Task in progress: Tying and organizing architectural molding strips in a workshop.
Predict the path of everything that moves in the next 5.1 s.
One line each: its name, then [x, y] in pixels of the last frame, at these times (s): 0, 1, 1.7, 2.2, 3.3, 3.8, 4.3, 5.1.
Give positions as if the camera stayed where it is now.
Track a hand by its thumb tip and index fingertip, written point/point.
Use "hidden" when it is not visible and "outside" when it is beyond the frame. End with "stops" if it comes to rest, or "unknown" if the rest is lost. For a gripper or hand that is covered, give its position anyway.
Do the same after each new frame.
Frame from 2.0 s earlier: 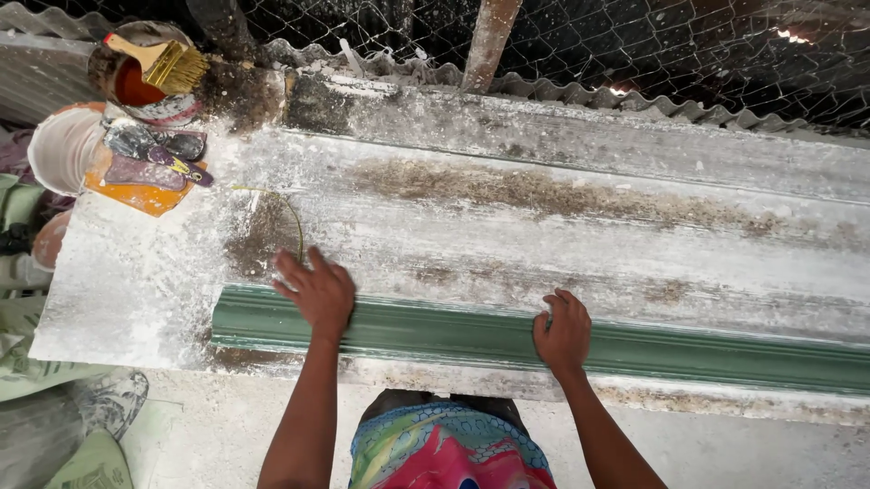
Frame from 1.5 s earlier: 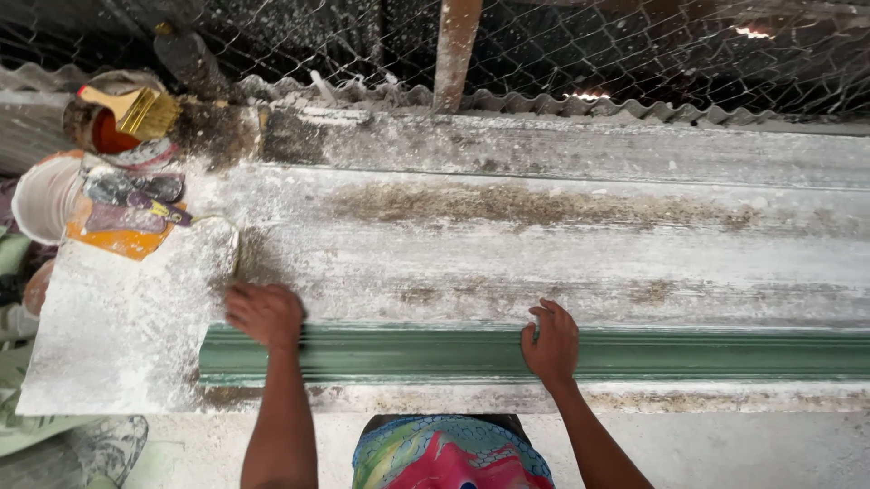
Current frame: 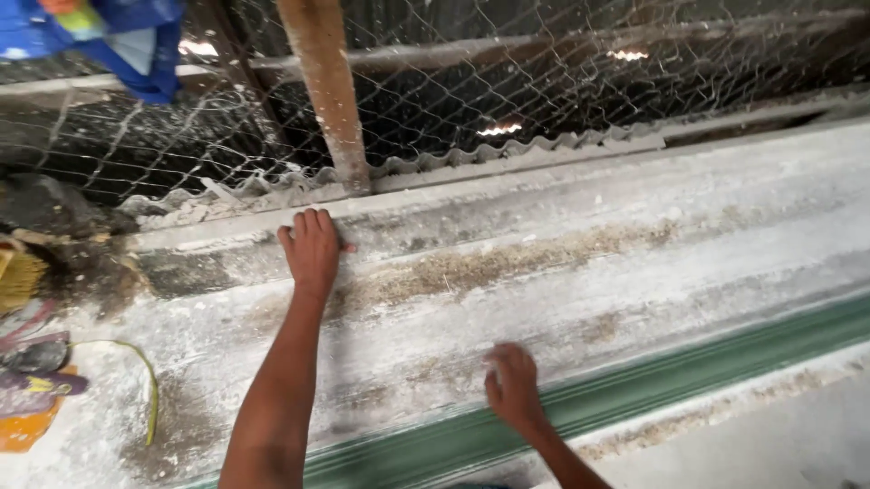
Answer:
dark green molding mold: [571, 405] [571, 405] [571, 405] [571, 405] [529, 392] [551, 360] [528, 364] [460, 404]
olive green molding mold: [496, 212] [536, 257] [538, 274] [520, 285] [429, 302] stops
left hand: [346, 240]/[320, 217] [338, 345]/[332, 334] [344, 356]/[326, 345] [344, 364]/[329, 353] [288, 382]/[282, 376] unknown
right hand: [492, 370]/[489, 351] [533, 271]/[532, 277] [537, 292]/[531, 300] [533, 303]/[519, 314] [608, 346]/[604, 340] [608, 365]/[620, 370] [584, 372]/[576, 371] [620, 389]/[607, 399]

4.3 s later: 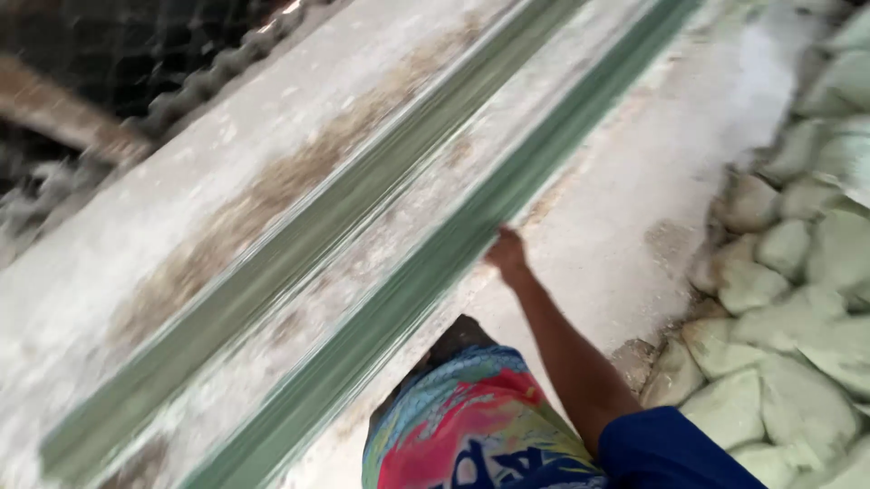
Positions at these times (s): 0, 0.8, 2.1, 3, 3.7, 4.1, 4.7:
dark green molding mold: [446, 255] [405, 323] [321, 439] [367, 408] stops
yellow plastic twine strip: [15, 476] [15, 476] [15, 476] outside outside outside outside
left hand: [149, 475]/[154, 476] outside outside outside outside outside outside
right hand: [509, 227]/[503, 229] [541, 229]/[534, 243] [268, 425]/[260, 415] outside outside outside outside

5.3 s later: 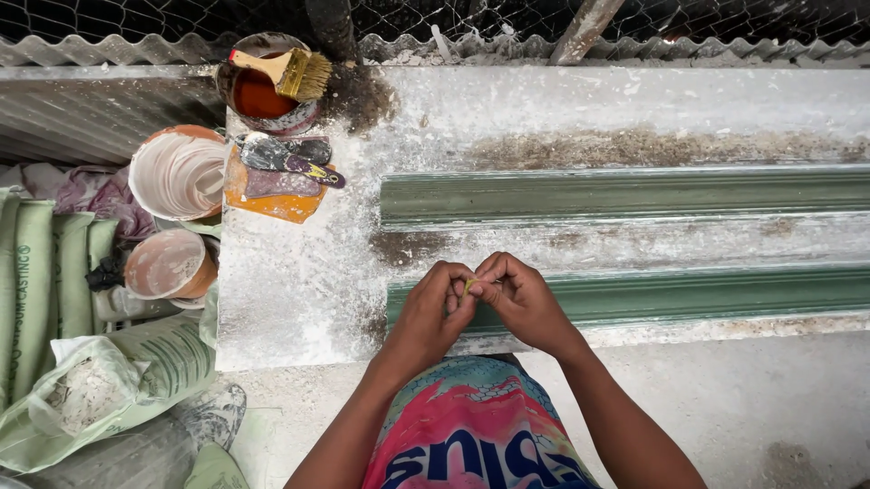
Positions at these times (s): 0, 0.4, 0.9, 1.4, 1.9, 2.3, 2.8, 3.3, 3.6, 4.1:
yellow plastic twine strip: [472, 284] [416, 249] [462, 287] [447, 282] [443, 277] [444, 279] [434, 259] [428, 259] [410, 277] [597, 205]
thin yellow twine strand: hidden hidden hidden hidden hidden hidden hidden hidden [383, 256] [338, 262]
left hand: [470, 298]/[471, 285] [456, 301]/[450, 295] [466, 295]/[464, 288] [449, 287]/[444, 273] [440, 266]/[440, 259] [436, 267]/[436, 267] [420, 257]/[420, 257] [392, 255]/[398, 255] [375, 256]/[382, 252] [296, 263]/[300, 263]
right hand: [476, 286]/[486, 286] [461, 287]/[473, 286] [466, 287]/[472, 282] [459, 272]/[455, 265] [453, 264]/[451, 262] [450, 265]/[445, 260] [459, 280]/[461, 279] [482, 271]/[488, 237] [435, 279]/[433, 280] [604, 246]/[590, 252]

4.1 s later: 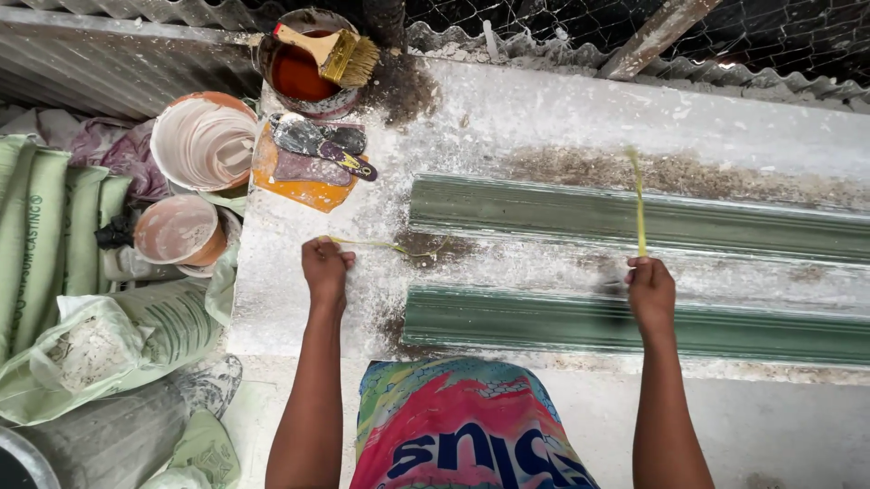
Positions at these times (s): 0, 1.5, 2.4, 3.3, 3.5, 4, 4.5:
yellow plastic twine strip: [640, 217] [480, 267] [482, 280] [573, 231] [679, 234] [484, 269] [485, 286]
curved yellow twine strand: hidden hidden hidden [416, 240] [362, 264] [392, 263] [392, 263]
left hand: [321, 240]/[325, 240] [482, 280]/[467, 284] [475, 266]/[479, 261] [370, 241]/[373, 240] [328, 249]/[329, 253] [356, 239]/[335, 226] [484, 273]/[492, 261]
right hand: [640, 260]/[623, 264] [486, 291]/[486, 274] [483, 266]/[485, 262] [623, 220]/[627, 228] [769, 232]/[757, 241] [532, 252]/[527, 252] [496, 266]/[497, 267]

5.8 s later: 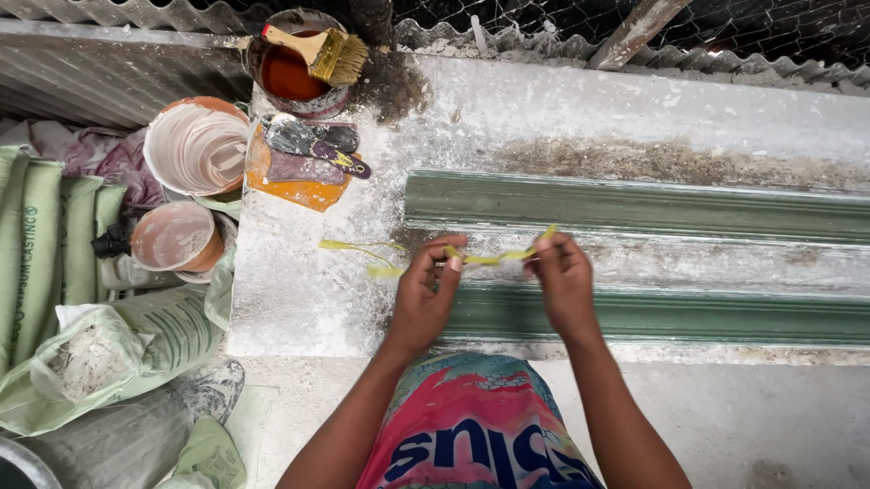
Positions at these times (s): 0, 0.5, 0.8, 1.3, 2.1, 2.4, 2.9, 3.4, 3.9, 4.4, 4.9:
yellow plastic twine strip: [459, 257] [280, 235] [310, 262] [441, 307] [581, 330] [611, 313] [610, 291] [628, 312] [599, 298] [626, 246] [608, 242]
long yellow twine strand: [517, 254] [535, 282] [498, 275] [526, 276] stops
left hand: [455, 262]/[462, 255] [258, 243]/[253, 242] [303, 270]/[305, 263] [427, 345]/[431, 334] [551, 320]/[547, 312] [599, 280]/[596, 270] [604, 271]/[580, 256] [597, 300]/[609, 272] [579, 305]/[583, 298] [593, 284]/[584, 282] [612, 300]/[609, 295]
right hand: [542, 244]/[540, 248] [585, 261]/[581, 264] [546, 239]/[567, 238] [430, 246]/[418, 250] [567, 261]/[554, 278] [602, 250]/[583, 266] [604, 251]/[572, 258] [593, 282]/[596, 301] [601, 295]/[576, 296] [594, 285]/[556, 278] [596, 267]/[572, 266]

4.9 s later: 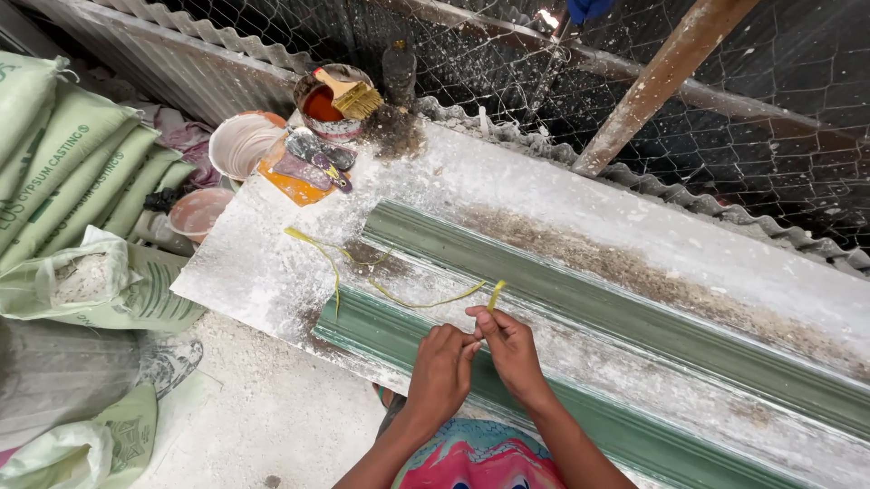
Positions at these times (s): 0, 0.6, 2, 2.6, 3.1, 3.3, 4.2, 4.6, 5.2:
yellow plastic twine strip: [495, 299] [505, 363] [483, 348] [476, 334] [475, 344] [471, 340] [482, 338] [477, 347] [486, 340]
left hand: [475, 348]/[475, 343] [493, 382]/[501, 379] [482, 342]/[483, 345] [472, 346]/[476, 337] [470, 350]/[473, 349] [469, 348]/[470, 347] [487, 336]/[480, 347] [487, 351]/[486, 347] [493, 340]/[494, 340]
right hand: [480, 319]/[466, 315] [506, 380]/[504, 386] [486, 350]/[496, 341] [475, 342]/[484, 340] [478, 340]/[474, 333] [475, 344]/[472, 337] [484, 345]/[486, 339] [489, 344]/[492, 338] [498, 342]/[501, 335]

